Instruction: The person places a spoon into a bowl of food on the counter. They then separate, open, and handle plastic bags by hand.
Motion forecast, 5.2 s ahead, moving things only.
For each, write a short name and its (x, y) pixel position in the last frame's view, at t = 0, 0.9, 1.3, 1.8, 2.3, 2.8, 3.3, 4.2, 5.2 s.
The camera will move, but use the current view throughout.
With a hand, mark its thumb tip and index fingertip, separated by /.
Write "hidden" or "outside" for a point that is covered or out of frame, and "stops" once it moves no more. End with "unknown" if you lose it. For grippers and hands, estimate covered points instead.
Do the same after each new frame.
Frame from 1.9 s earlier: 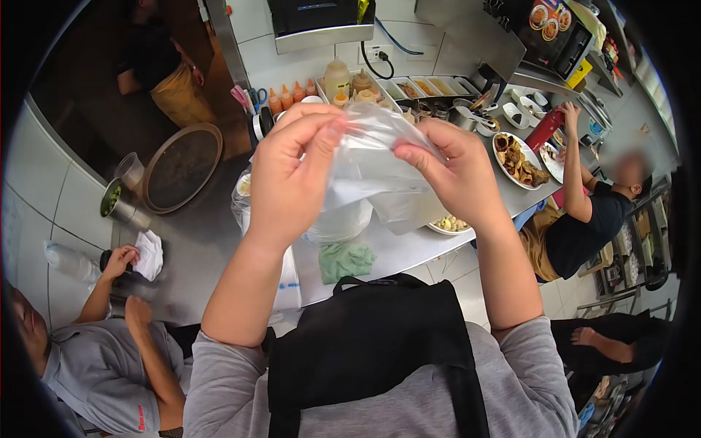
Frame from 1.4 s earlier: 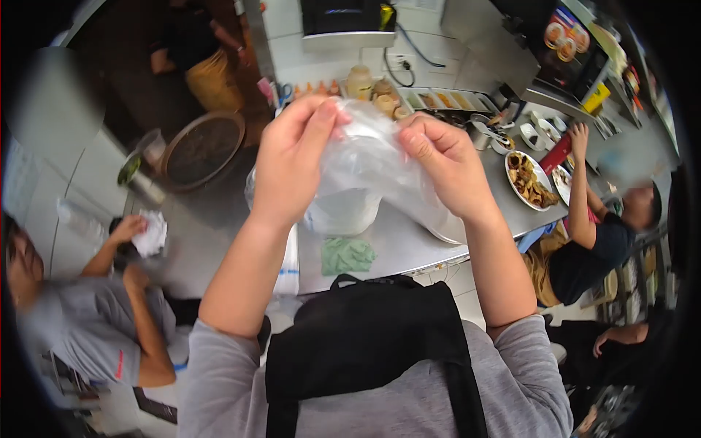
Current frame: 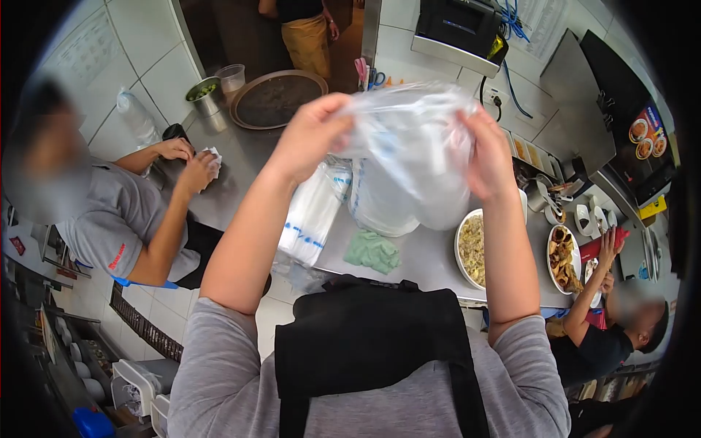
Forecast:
clear plastic bag with blue print: (411, 151) (458, 190) (424, 212) (432, 172) (414, 143) (405, 151) (403, 163) (415, 167) (421, 180)
left hand: (354, 117)/(362, 112) (392, 180)/(412, 167) (341, 152)/(399, 150) (353, 132)/(388, 108) (352, 101)/(367, 91) (367, 132)/(379, 134) (352, 160)/(361, 154) (370, 164)/(382, 158) (378, 203)/(383, 205)
right hand: (461, 109)/(447, 94) (514, 158)/(503, 152) (485, 195)/(485, 186) (482, 192)/(487, 181) (468, 157)/(478, 146) (454, 162)/(452, 162) (455, 195)/(441, 205) (463, 205)/(450, 198) (442, 228)/(435, 226)

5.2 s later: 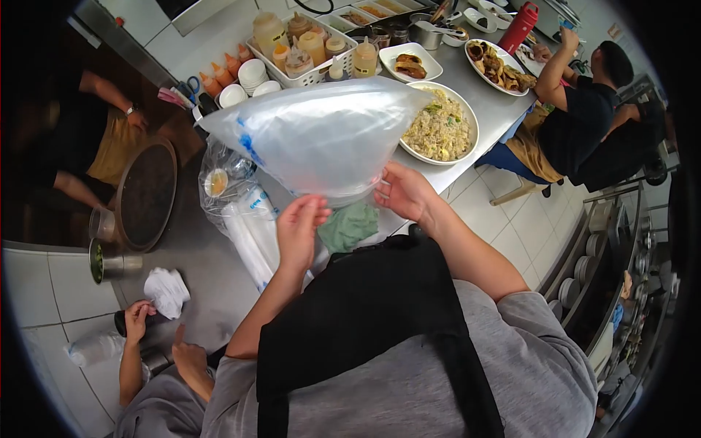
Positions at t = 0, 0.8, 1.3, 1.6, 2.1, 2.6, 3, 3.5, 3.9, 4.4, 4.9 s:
clear plastic bag with blue print: (320, 136) (318, 135) (306, 114) (312, 115) (313, 117) (320, 124) (326, 133) (327, 136) (326, 135) (322, 140) (320, 137)
left hand: (307, 200)/(312, 195) (254, 181)/(267, 175) (263, 128)/(273, 127) (277, 129)/(282, 128) (285, 135)/(288, 136) (277, 112)/(294, 113) (262, 125)/(281, 118) (267, 126)/(287, 118) (266, 129)/(285, 123) (258, 130)/(278, 124) (269, 139)/(289, 133)
right hand: (384, 156)/(375, 160) (382, 155)/(373, 158) (367, 119)/(363, 131) (363, 124)/(363, 128) (367, 129)/(365, 133) (361, 116)/(360, 121) (354, 116)/(350, 119) (354, 118)/(349, 117) (357, 127)/(355, 124) (371, 142)/(367, 131) (385, 150)/(381, 137)

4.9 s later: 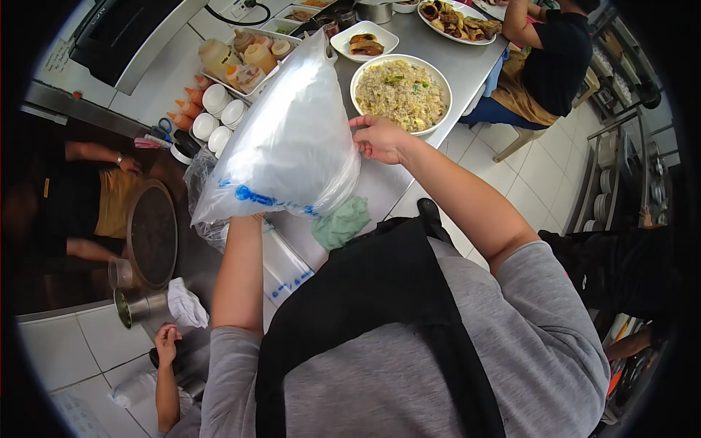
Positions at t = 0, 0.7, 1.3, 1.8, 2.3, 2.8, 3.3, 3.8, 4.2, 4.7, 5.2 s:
clear plastic bag with blue print: (287, 142) (293, 146) (280, 132) (278, 138) (281, 136) (281, 129) (282, 126) (278, 125) (282, 126) (277, 121) (277, 121)
translucent white plastic tub: (300, 160) (300, 160) (300, 160) (300, 160) (300, 160) (300, 160) (300, 160) (292, 146) (293, 142) (289, 147) (289, 147)
left hand: (241, 158)/(259, 147) (272, 219)/(277, 209) (309, 200)/(320, 192) (283, 210)/(283, 196) (272, 195)/(278, 193) (266, 180)/(271, 177) (271, 172)/(279, 169) (273, 175)/(257, 157) (308, 185)/(293, 172) (339, 239)/(335, 224) (281, 255)/(274, 253)
right hand: (352, 137)/(347, 124) (356, 151)/(350, 143) (354, 168)/(354, 165) (361, 150)/(353, 158) (356, 152)/(353, 155) (353, 146)/(350, 152) (350, 142)/(346, 149) (337, 164)/(333, 116) (330, 176)/(324, 126) (352, 216)/(344, 198) (349, 212)/(353, 200)

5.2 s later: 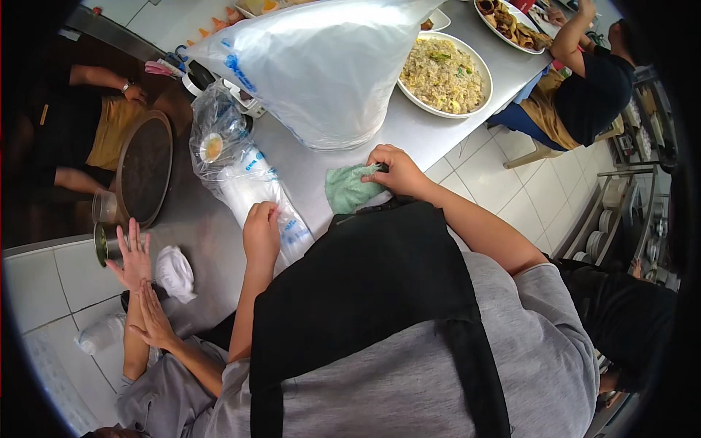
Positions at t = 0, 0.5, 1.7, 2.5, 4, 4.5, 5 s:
clear plastic bag with blue print: (266, 210) (285, 206) (369, 163) (372, 154) (391, 165) (406, 166) (301, 58)
left hand: (282, 209)/(274, 206) (248, 155)/(264, 159) (361, 107)/(367, 102) (338, 86)/(351, 99) (301, 121)/(305, 101) (325, 176)/(327, 142) (217, 46)/(197, 21)
right hand: (365, 178)/(372, 165) (321, 214)/(294, 173) (424, 101)/(417, 104) (406, 137)/(406, 134) (451, 85)/(426, 70) (443, 70)/(440, 55) (402, 10)/outside

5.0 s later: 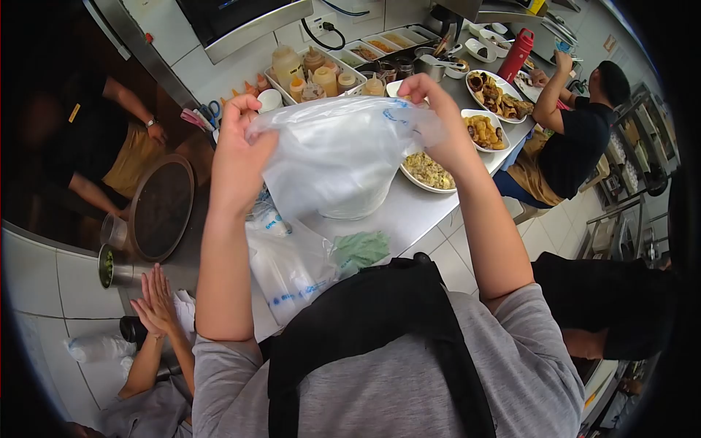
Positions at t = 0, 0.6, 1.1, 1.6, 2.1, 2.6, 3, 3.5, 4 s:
clear plastic bag with blue print: (337, 151) (343, 129) (342, 154) (339, 155) (340, 160) (333, 149) (330, 152) stops
translucent white plastic tub: (345, 173) (345, 173) (345, 173) (345, 173) (345, 173) (345, 173) (345, 173) (345, 173) (362, 158)
left hand: (277, 129)/(263, 103) (285, 143)/(301, 138) (299, 172)/(305, 169) (299, 173)/(308, 174) (303, 199)/(308, 187) (288, 171)/(298, 166) (279, 142)/(298, 139) (292, 148)/(306, 146) (318, 197)/(309, 183)
right hand: (407, 114)/(408, 93) (381, 122)/(372, 118) (382, 158)/(375, 156) (380, 162)/(377, 163) (384, 188)/(383, 188) (387, 165)/(380, 165) (370, 156)/(366, 155) (372, 158)/(371, 160) (368, 191)/(380, 162)

